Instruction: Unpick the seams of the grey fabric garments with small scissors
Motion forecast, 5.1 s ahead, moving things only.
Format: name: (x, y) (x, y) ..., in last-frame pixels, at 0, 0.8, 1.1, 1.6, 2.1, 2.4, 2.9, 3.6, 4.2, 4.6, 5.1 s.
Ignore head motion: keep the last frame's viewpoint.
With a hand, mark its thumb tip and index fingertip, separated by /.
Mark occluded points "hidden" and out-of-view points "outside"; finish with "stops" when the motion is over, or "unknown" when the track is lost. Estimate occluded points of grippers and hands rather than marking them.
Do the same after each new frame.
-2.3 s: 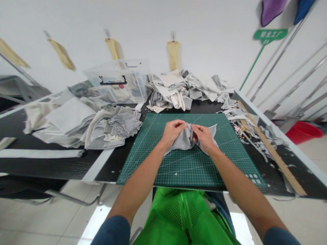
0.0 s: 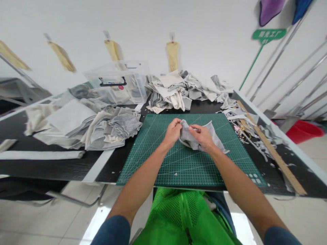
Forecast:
left hand: (182, 125)/(183, 126) (180, 122)/(182, 123) (180, 123)/(181, 122) (181, 123)/(183, 123) (188, 129)/(188, 126) (185, 126)/(186, 127) (185, 124)/(185, 127) (185, 123)/(186, 125) (186, 123)/(187, 125) stops
right hand: (189, 129)/(187, 130) (192, 127)/(191, 128) (192, 127)/(191, 128) (191, 129)/(193, 124) (189, 129)/(189, 129) (189, 130)/(191, 131) (192, 128)/(190, 125) (193, 127)/(188, 120) (190, 129)/(187, 122) (191, 128)/(185, 124) (191, 128)/(186, 127)

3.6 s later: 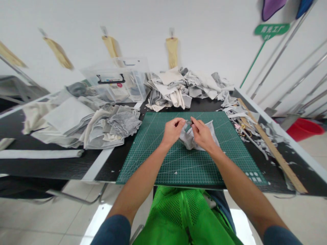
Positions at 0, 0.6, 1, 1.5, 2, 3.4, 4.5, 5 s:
right hand: (193, 126)/(188, 118) (190, 127)/(186, 121) (191, 127)/(185, 122) (191, 127)/(186, 126) (190, 127)/(186, 127) (191, 127)/(187, 127) (192, 127)/(189, 125) (195, 125)/(192, 122)

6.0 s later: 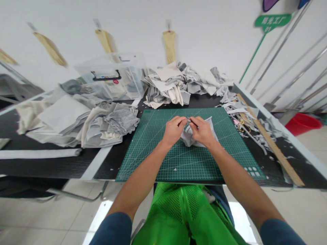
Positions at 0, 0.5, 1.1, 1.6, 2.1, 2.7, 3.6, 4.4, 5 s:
grey fabric garment piece: (191, 137) (191, 137) (188, 134) (185, 137) (189, 133) (181, 141) (181, 139) (181, 131) (185, 134)
small dark scissors: (192, 122) (193, 121) (199, 127) (194, 132) (198, 125) (200, 131) (200, 129) (204, 119) (196, 125)
left hand: (186, 121)/(188, 122) (186, 120)/(187, 122) (170, 110)/(171, 113) (166, 108)/(173, 109) (168, 117)/(164, 113) (173, 129)/(173, 124) (172, 128)/(164, 124) (164, 121)/(167, 119) (171, 120)/(170, 117)
right hand: (190, 124)/(187, 123) (192, 122)/(189, 121) (198, 132)/(189, 125) (186, 138)/(185, 139) (197, 125)/(195, 121) (197, 132)/(199, 137) (195, 131)/(200, 135) (200, 123)/(200, 122) (202, 119)/(206, 115)

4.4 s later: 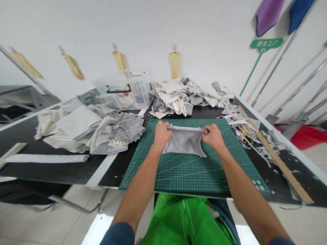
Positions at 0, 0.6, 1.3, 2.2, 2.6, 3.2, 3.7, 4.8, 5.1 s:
grey fabric garment piece: (184, 140) (188, 144) (190, 139) (191, 145) (191, 145) (191, 147) (182, 142) (186, 145) (186, 144)
small dark scissors: (206, 130) (199, 136) (190, 143) (198, 134) (201, 133) (199, 133) (199, 140) (202, 132) (203, 133)
left hand: (168, 130)/(171, 128) (175, 129)/(174, 127) (184, 140)/(185, 139) (188, 133)/(186, 133) (187, 132)/(187, 136) (187, 134)/(186, 130) (166, 127)/(166, 123) (193, 136)/(187, 135) (189, 131)/(187, 134)
right hand: (203, 133)/(203, 132) (205, 129)/(208, 126) (184, 146)/(186, 148) (189, 135)/(190, 132) (191, 132)/(190, 133) (189, 136)/(191, 132) (196, 149)/(194, 145) (192, 134)/(195, 134) (195, 132)/(193, 133)

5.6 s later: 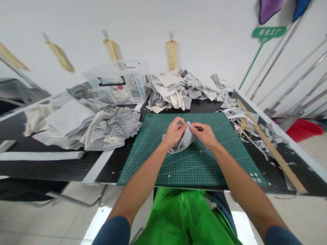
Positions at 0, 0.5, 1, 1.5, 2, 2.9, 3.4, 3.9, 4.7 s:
grey fabric garment piece: (184, 139) (184, 140) (183, 139) (184, 138) (186, 127) (185, 133) (169, 130) (153, 125) (127, 118)
small dark scissors: (200, 129) (200, 128) (200, 127) (202, 127) (201, 127) (199, 127) (183, 121) hidden hidden
left hand: (189, 127)/(185, 126) (189, 131)/(186, 137) (190, 127)/(183, 128) (189, 143)/(186, 138) (179, 118)/(178, 117) (174, 132)/(177, 129) (165, 123)/(164, 123) unknown
right hand: (190, 128)/(189, 128) (192, 128)/(191, 129) (191, 128)/(193, 120) (193, 129)/(195, 131) unknown

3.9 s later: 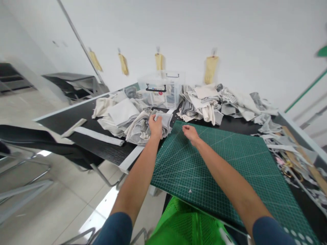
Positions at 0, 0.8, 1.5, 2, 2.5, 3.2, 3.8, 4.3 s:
grey fabric garment piece: (182, 133) (162, 121) stops
small dark scissors: hidden hidden (210, 114) (213, 116) (220, 123) (233, 144) (244, 146) hidden
cream fabric garment piece: (205, 92) (205, 92) (205, 92) (207, 93) (212, 103) (217, 127) (222, 133) (227, 145)
right hand: (183, 129)/(181, 129) (206, 122)/(204, 124) (209, 114)/(209, 113) (211, 116)/(209, 116) (218, 123)/(216, 124) (227, 145)/(229, 137) (239, 143)/(235, 150) (251, 142)/(245, 147)

